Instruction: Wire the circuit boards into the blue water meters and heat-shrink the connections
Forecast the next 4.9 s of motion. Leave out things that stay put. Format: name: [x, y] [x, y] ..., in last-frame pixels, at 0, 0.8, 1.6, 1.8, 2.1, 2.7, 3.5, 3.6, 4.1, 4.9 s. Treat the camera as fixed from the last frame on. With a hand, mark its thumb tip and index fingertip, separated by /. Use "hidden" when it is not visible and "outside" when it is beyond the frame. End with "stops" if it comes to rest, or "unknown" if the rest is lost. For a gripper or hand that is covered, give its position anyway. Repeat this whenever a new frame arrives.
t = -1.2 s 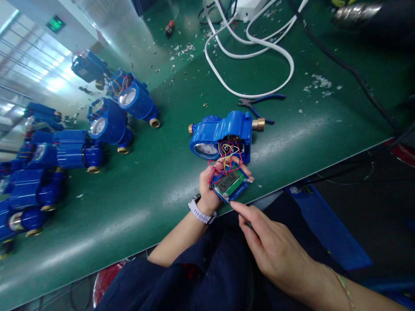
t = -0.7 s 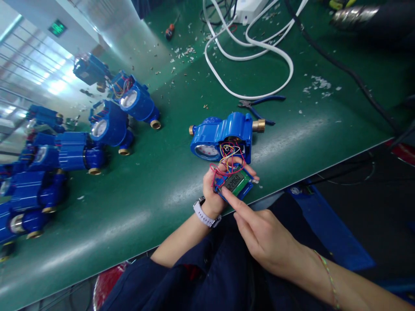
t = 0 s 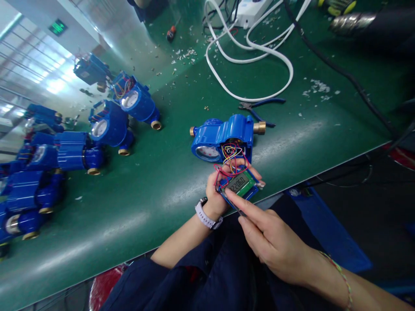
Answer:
blue water meter body: [224, 140] [224, 140] [224, 140] [224, 140] [228, 149] [232, 140] [231, 141] [231, 141] [231, 141] [228, 144]
LCD circuit board in blue holder: [239, 186] [240, 187] [240, 186] [240, 185] [249, 204] [239, 184] [238, 187] [239, 187] [239, 186] [242, 194]
dark-handled flat screwdriver: [241, 213] hidden [238, 211] [237, 211] [279, 170] [262, 211] hidden hidden hidden hidden
left hand: [224, 167]/[249, 166] [225, 171]/[246, 165] [227, 172]/[250, 166] [223, 169]/[247, 163] [231, 181]/[253, 179] [225, 166]/[249, 164] [223, 173]/[238, 165] [221, 173]/[240, 165] [219, 170]/[243, 167] [219, 176]/[257, 170]

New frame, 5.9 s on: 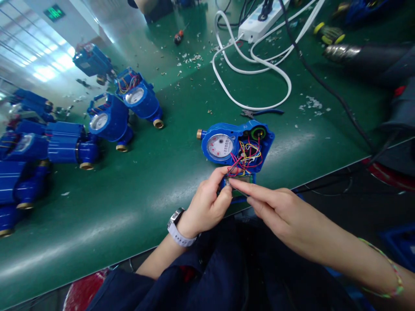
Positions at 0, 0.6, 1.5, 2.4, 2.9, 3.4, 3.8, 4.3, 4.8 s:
LCD circuit board in blue holder: [240, 186] [236, 188] [257, 188] [261, 188] [264, 187] [261, 189] [262, 188] [259, 186] [266, 186]
dark-handled flat screwdriver: hidden [300, 135] [304, 118] stops
left hand: [230, 185]/[237, 170] [227, 179]/[234, 171] [244, 181]/[247, 179] [247, 178]/[232, 189] [254, 187]/[233, 194] [249, 198]/[225, 196] [245, 193]/[224, 199] [247, 188]/[230, 196] [246, 191]/[230, 197]
right hand: [250, 196]/[226, 181] [305, 137]/[293, 131] [255, 202]/[254, 176] [261, 199]/[254, 179] [264, 194]/[257, 179] [264, 197]/[252, 180] [264, 194]/[250, 174] [262, 193]/[250, 175] [269, 193]/[255, 174]

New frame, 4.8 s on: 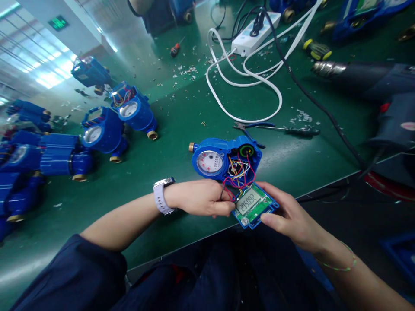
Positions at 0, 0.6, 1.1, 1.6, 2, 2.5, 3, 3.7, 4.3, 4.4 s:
LCD circuit board in blue holder: [253, 205] [255, 201] [250, 201] [248, 203] [244, 204] [236, 203] [234, 203] [232, 202] stops
left hand: [234, 209]/[218, 216] [227, 205]/[219, 208] [231, 210]/[226, 203] [230, 214]/[225, 207] [226, 212]/[222, 209] [217, 210]/[217, 209] [211, 208]/[215, 209] [211, 208]/[217, 208] [219, 226]/[221, 203] [219, 225]/[222, 199]
right hand: [256, 213]/[244, 191] [258, 211]/[249, 184] [250, 213]/[247, 186] [250, 215]/[246, 187] [245, 216]/[243, 194] [237, 217]/[238, 193] [235, 216]/[239, 188] [236, 212]/[236, 191] [227, 222]/[239, 191] [227, 221]/[240, 190]

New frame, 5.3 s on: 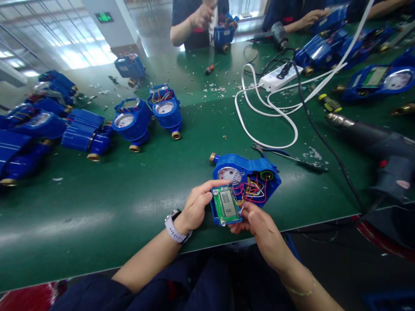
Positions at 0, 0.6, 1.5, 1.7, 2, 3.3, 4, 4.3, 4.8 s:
blue water meter body: [245, 178] [239, 183] stops
LCD circuit board in blue holder: [226, 206] [212, 197] [203, 194] [195, 187] [195, 188] [194, 191] [198, 192] stops
dark-handled flat screwdriver: [305, 164] [305, 164] [305, 164] [305, 164] [305, 164] [275, 193] [290, 218] [228, 216] [216, 212]
left hand: [213, 192]/[228, 183] [181, 187]/[202, 162] [173, 183]/[218, 170] [165, 172]/[211, 170] [176, 170]/[209, 172] [166, 175]/[209, 172] [172, 171]/[214, 173] [170, 172]/[214, 174] [169, 174]/[213, 173]
right hand: [249, 214]/[232, 212] [222, 206]/[215, 208] [220, 226]/[213, 222] [279, 198]/[275, 191] [293, 170]/[297, 157] [272, 191]/[278, 194] [293, 207]/[288, 189] [256, 229]/[236, 208] [246, 224]/[229, 204]

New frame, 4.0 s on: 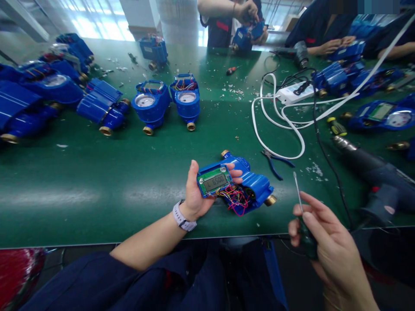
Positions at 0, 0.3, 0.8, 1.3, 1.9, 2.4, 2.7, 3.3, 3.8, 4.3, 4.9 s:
dark-handled flat screwdriver: [303, 218] [259, 201] [241, 192] [230, 187] [234, 185] [239, 185] [238, 187] [229, 188] [231, 188] [226, 188] [241, 191]
left hand: [193, 158]/[233, 167] [192, 158]/[234, 168] [192, 159]/[233, 166] [193, 162]/[227, 169] [200, 165]/[227, 171] [201, 165]/[230, 170] [200, 164]/[228, 169] [194, 169]/[224, 170] [193, 169]/[226, 170] [194, 166]/[227, 170] [200, 161]/[234, 173]
right hand: [301, 211]/[296, 195] [270, 223]/[254, 201] [263, 216]/[246, 197] [250, 215]/[237, 194] [253, 212]/[237, 194] [248, 210]/[236, 191] [254, 214]/[239, 195] [248, 218]/[235, 196] [247, 217]/[237, 196] [245, 213]/[236, 193] [257, 219]/[242, 200]

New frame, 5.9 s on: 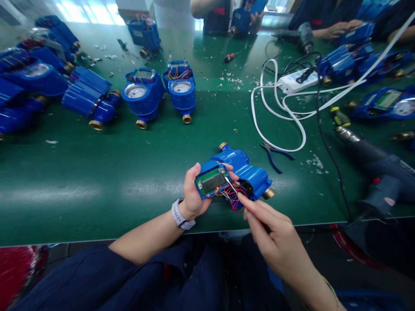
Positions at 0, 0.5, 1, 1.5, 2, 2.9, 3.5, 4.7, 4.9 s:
LCD circuit board in blue holder: [212, 181] [213, 181] [212, 182] [214, 183] [215, 183] [217, 189] [218, 188] stops
dark-handled flat screwdriver: [243, 199] [244, 199] [241, 198] [242, 198] [244, 198] [237, 187] [237, 187] [243, 185] [252, 193]
left hand: [200, 160]/[229, 169] [201, 159]/[232, 169] [201, 163]/[230, 170] [202, 164]/[230, 170] [204, 164]/[232, 171] [210, 170]/[233, 175] [211, 170]/[236, 177] [211, 168]/[234, 175] [209, 166]/[231, 173]
right hand: [249, 212]/[234, 195] [252, 214]/[237, 195] [248, 212]/[233, 194] [248, 211]/[235, 196] [249, 209]/[236, 195] [250, 207]/[232, 181] [246, 206]/[234, 182] [250, 204]/[237, 180] [254, 203]/[240, 180]

